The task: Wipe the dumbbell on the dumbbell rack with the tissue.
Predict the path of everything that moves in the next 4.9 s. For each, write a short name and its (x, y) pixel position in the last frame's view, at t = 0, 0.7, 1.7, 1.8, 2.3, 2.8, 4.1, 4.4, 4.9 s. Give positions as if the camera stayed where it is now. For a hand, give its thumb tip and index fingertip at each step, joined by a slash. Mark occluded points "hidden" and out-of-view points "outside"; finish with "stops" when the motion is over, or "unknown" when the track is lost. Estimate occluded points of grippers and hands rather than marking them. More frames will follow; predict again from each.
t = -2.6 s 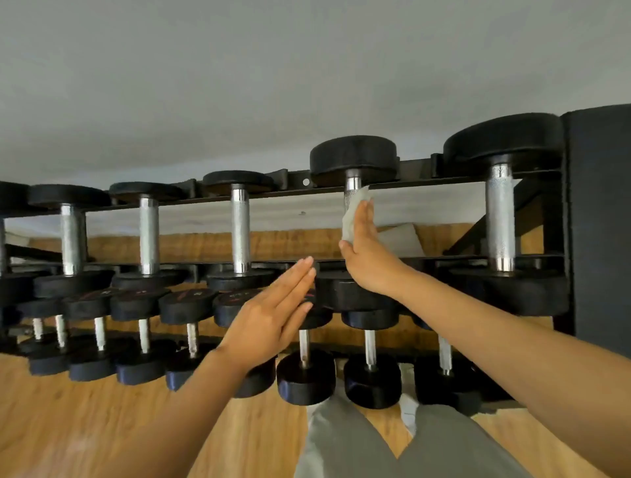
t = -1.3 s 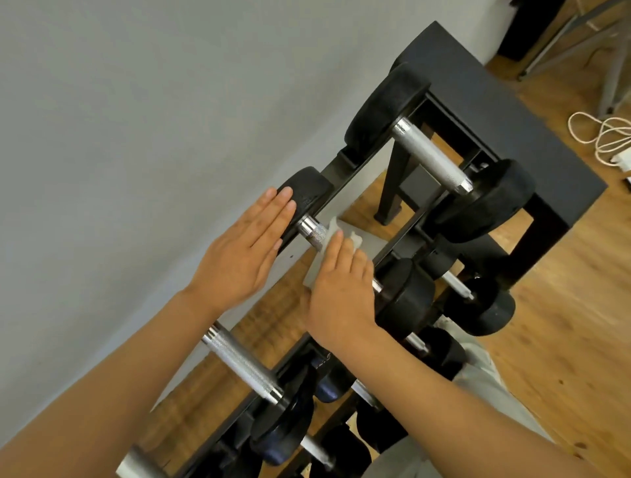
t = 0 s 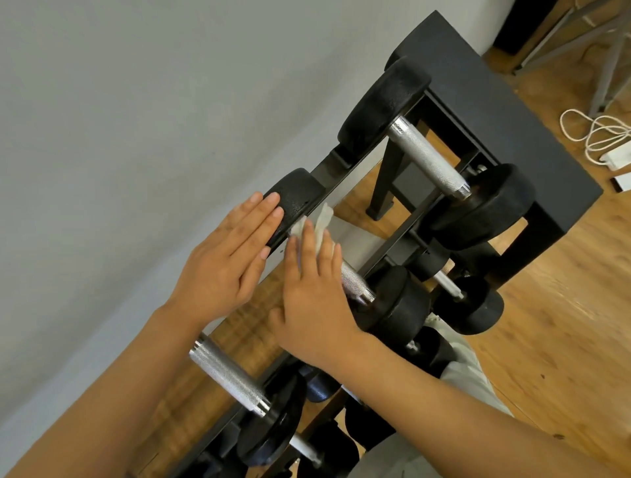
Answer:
white tissue: (315, 222) (287, 215) (269, 185) (250, 185) (256, 187) (261, 188) (259, 233) (272, 223) (288, 210)
left hand: (262, 239)/(270, 202) (265, 262)/(250, 223) (284, 263)/(249, 232) (283, 266)/(250, 230) (212, 330)/(180, 296) (216, 325)/(179, 295) (211, 322)/(180, 297) (211, 320)/(180, 297) (243, 302)/(202, 284)
right hand: (278, 297)/(301, 231) (308, 225)/(290, 182) (292, 229)/(265, 200) (267, 226)/(243, 197) (255, 253)/(236, 233) (254, 255)/(237, 238) (267, 232)/(230, 209) (289, 217)/(252, 193) (312, 208)/(277, 182)

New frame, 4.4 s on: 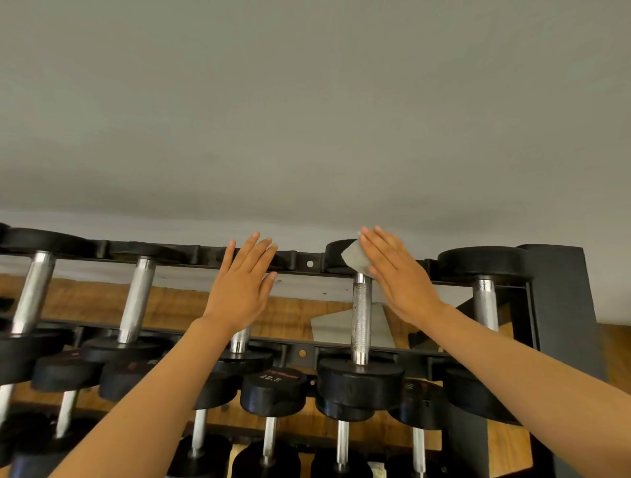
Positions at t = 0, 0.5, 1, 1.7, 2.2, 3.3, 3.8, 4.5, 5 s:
white tissue: (357, 257) (372, 261) (484, 254) (499, 258) (472, 247) (489, 260) (471, 259) (474, 335) (470, 337)
left hand: (274, 270)/(271, 245) (300, 278)/(289, 250) (393, 267)/(385, 232) stops
right hand: (369, 263)/(364, 234) (385, 273)/(381, 241) (500, 268)/(490, 238) (498, 271)/(524, 245) (484, 259)/(484, 233) (505, 272)/(489, 244) (487, 288)/(462, 270) (496, 376)/(472, 370) (494, 370)/(478, 366)

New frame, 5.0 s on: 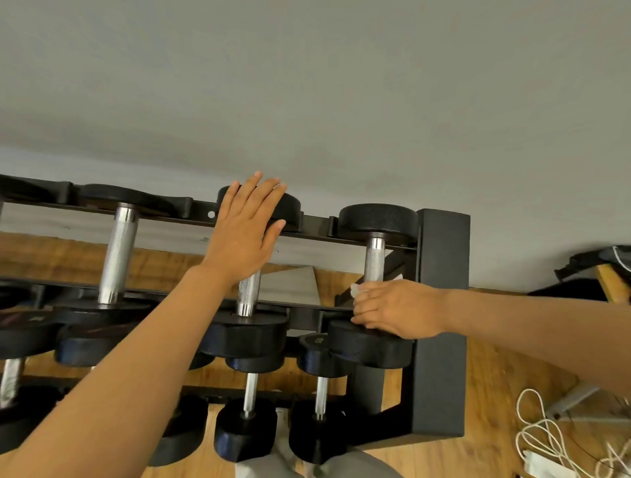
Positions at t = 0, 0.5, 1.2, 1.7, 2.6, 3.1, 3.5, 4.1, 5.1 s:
white tissue: (358, 292) (366, 287) (363, 273) (361, 295) (372, 288) (385, 292) (378, 275) (378, 259) (379, 276)
left hand: (281, 216)/(279, 182) (281, 217)/(278, 182) (281, 217)/(274, 182) (281, 216)/(273, 184) (281, 219)/(274, 182) (346, 234)/(365, 207) (348, 230)/(371, 211) (350, 227)/(382, 214) (360, 227)/(381, 213)
right hand: (370, 321)/(362, 318) (382, 317)/(356, 304) (380, 282)/(359, 267) (378, 307)/(354, 303) (369, 303)/(360, 266) (338, 283)/(370, 251) (351, 297)/(385, 263) (344, 269)/(378, 261) (357, 274)/(374, 283)

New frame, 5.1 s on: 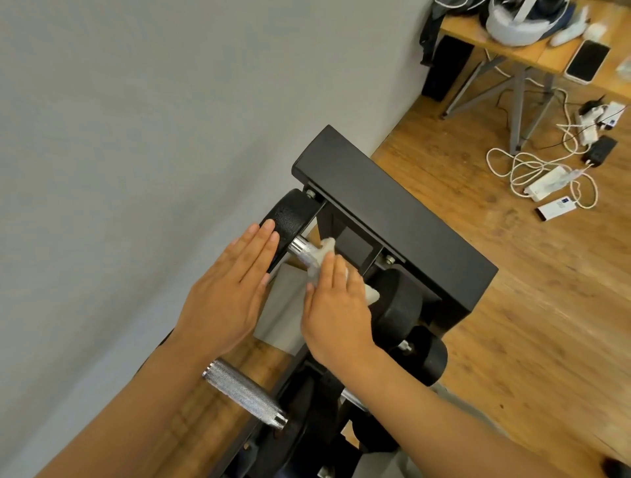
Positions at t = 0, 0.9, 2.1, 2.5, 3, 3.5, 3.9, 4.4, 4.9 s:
white tissue: (328, 260) (339, 263) (335, 267) (316, 254) (374, 282) (390, 322) (390, 309) (395, 309) (405, 284)
left hand: (268, 267)/(268, 229) (267, 266)/(269, 230) (270, 273)/(274, 240) (270, 272)/(274, 240) (269, 276)/(277, 241) (289, 284)/(278, 238) stops
right hand: (313, 285)/(332, 266) (294, 253)/(299, 231) (314, 328)/(335, 274) (304, 307)/(315, 250) (374, 316)/(364, 280) (398, 363)/(382, 333) (367, 358)/(385, 299) (369, 347)/(388, 290) (380, 308)/(404, 263)

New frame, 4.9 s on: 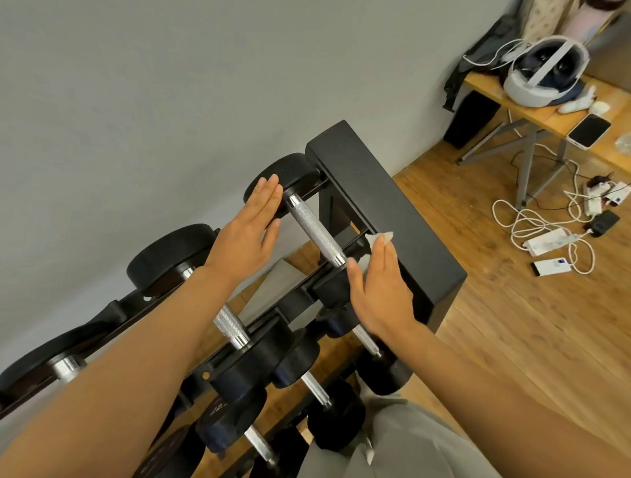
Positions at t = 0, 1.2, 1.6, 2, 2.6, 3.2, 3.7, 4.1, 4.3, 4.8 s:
white tissue: (374, 248) (345, 268) (369, 240) (361, 237) (357, 248) (348, 262) (340, 284) (360, 361) (377, 387) (413, 385)
left hand: (277, 222)/(277, 186) (277, 219)/(277, 186) (279, 219)/(277, 184) (280, 219)/(276, 184) (286, 220)/(275, 186) (293, 246)/(279, 211) (313, 297)/(302, 276) (330, 408)/(318, 381) (349, 427)/(335, 401) (387, 413)/(372, 397)
right hand: (348, 260)/(378, 235) (354, 296)/(327, 274) (357, 248)/(373, 219) (341, 252)/(354, 228) (349, 273)/(347, 243) (357, 267)/(343, 259) (354, 289)/(340, 282) (366, 370)/(361, 364) (383, 401)/(378, 392) (418, 400)/(413, 392)

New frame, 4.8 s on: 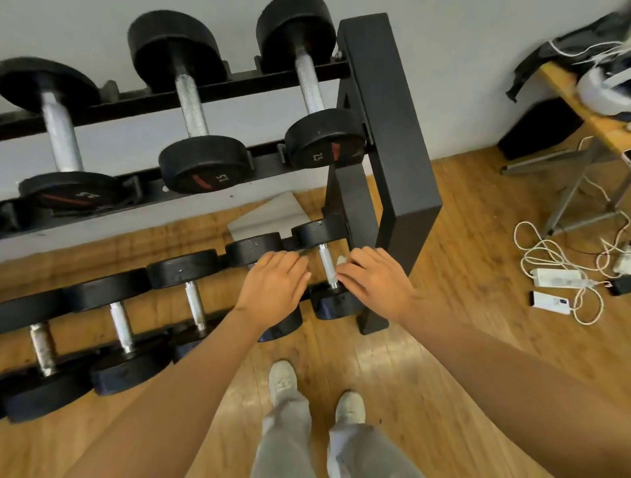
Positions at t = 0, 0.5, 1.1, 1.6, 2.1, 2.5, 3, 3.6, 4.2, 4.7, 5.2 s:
white tissue: (341, 261) (331, 281) (336, 298) (347, 294) (350, 302) (344, 304) (341, 306) (330, 303) (320, 295) (342, 303) (347, 294)
left hand: (305, 271)/(300, 262) (305, 290)/(302, 283) (323, 307)/(328, 285) (321, 311)/(329, 285) (320, 310)/(328, 291) (301, 316)/(300, 298) (294, 323)/(297, 309) stops
right hand: (338, 272)/(338, 271) (330, 289)/(329, 285) (333, 307)/(328, 294) (342, 303)/(348, 286) (342, 312)/(351, 294) (336, 313)/(343, 294) (332, 318)/(332, 299) (322, 317)/(318, 301) (310, 313)/(305, 296) (330, 311)/(339, 291) (340, 302)/(344, 283)

